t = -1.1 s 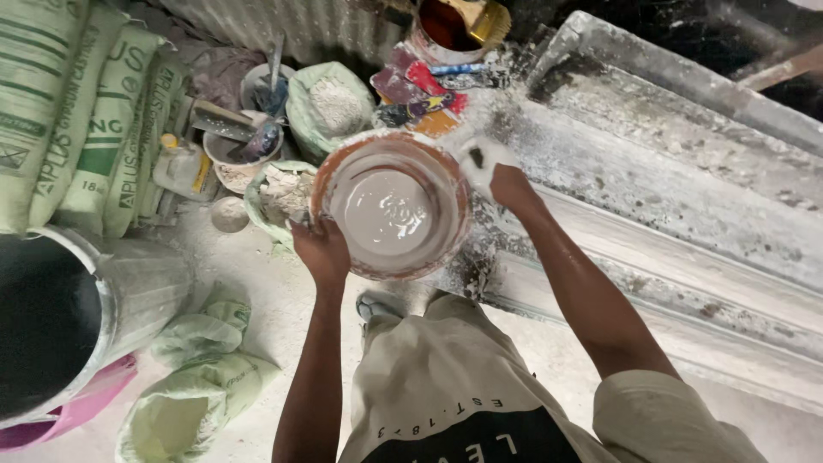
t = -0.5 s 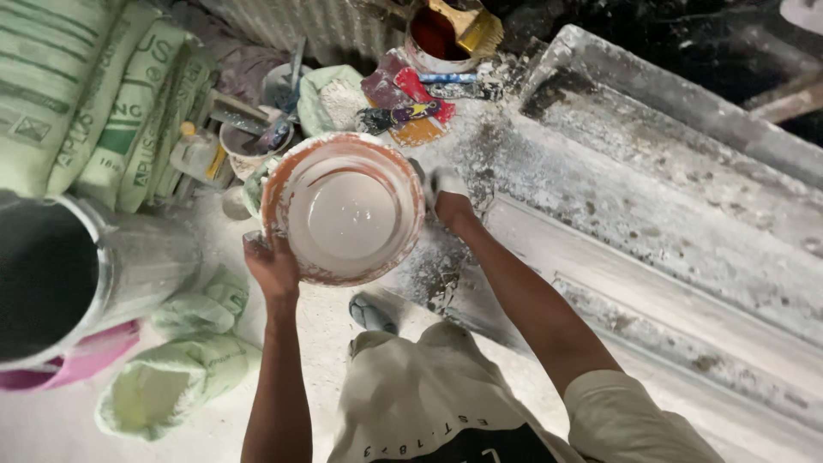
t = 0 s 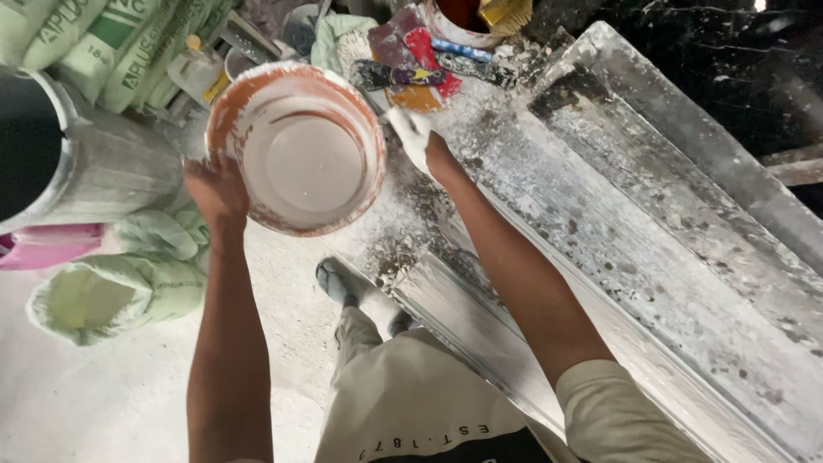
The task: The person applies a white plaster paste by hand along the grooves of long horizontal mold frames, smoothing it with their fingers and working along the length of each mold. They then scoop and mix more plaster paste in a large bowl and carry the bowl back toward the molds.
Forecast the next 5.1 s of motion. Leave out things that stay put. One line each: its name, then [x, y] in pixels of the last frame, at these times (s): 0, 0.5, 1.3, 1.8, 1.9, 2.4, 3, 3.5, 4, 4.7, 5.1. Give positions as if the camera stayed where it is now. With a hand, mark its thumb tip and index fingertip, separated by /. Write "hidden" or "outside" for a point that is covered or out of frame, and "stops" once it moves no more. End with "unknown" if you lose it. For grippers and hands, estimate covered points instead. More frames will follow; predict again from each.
orange plaster bucket: [297, 149] [332, 151] [469, 126] [465, 134] [464, 136] [466, 139] [497, 158] [568, 221] [700, 339] outside outside
left hand: [217, 143]/[213, 151] [252, 152]/[252, 140] [425, 97]/[427, 89] [426, 112]/[429, 102] [425, 112]/[427, 105] [426, 121]/[428, 117] [467, 146]/[467, 143] [554, 226]/[559, 222] [709, 365]/[714, 364] outside outside
right hand: [391, 111]/[387, 114] [420, 141]/[429, 138] [518, 160]/[520, 163] [514, 170]/[520, 176] [512, 170]/[520, 178] [513, 175]/[522, 183] [535, 198]/[538, 198] [593, 247]/[588, 243] [712, 344]/[709, 338] outside outside

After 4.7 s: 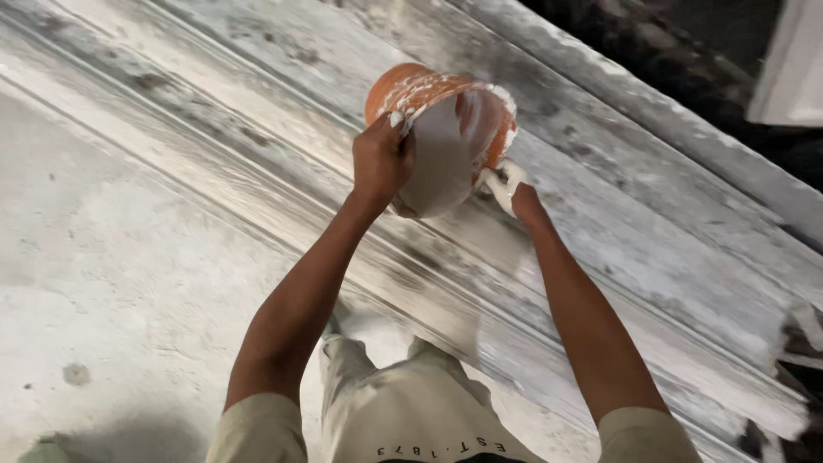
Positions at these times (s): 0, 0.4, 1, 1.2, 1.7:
orange plaster bucket: [441, 138] [574, 223] [720, 314] [752, 328] [732, 325]
left hand: [407, 132]/[408, 125] [571, 230]/[574, 224] [738, 327]/[751, 322] [750, 328]/[747, 328] [694, 348]/[689, 344]
right hand: [483, 173]/[482, 172] [598, 244]/[591, 245] [733, 322]/[727, 318] [775, 335]/[772, 338] [779, 301]/[781, 298]

